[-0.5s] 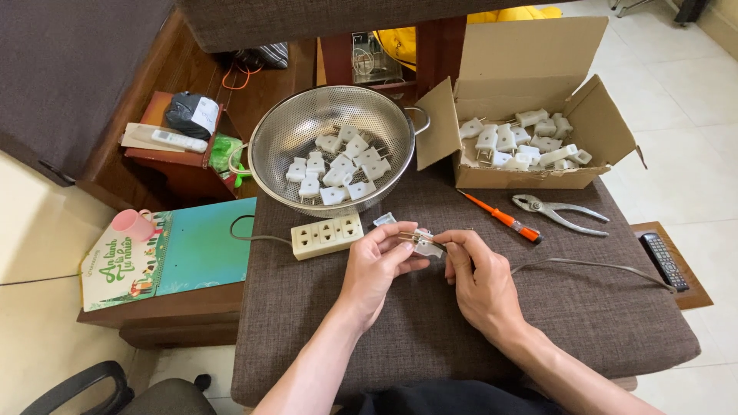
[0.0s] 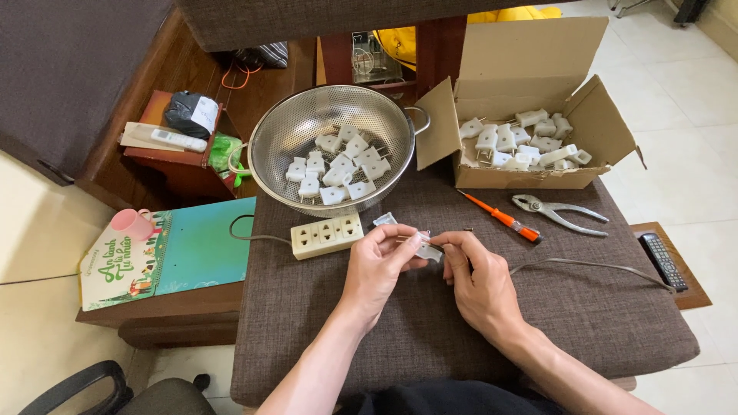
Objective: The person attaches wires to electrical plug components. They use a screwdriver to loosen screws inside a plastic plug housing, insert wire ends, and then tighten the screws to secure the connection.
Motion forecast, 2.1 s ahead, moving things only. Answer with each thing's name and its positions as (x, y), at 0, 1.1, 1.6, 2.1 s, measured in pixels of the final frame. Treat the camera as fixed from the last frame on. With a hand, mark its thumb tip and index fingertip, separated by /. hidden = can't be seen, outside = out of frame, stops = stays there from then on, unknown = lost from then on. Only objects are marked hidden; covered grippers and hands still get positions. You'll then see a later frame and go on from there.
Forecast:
right hand: (450, 246)/(434, 244) (448, 245)/(435, 243) (447, 246)/(435, 241) (435, 254)/(433, 240)

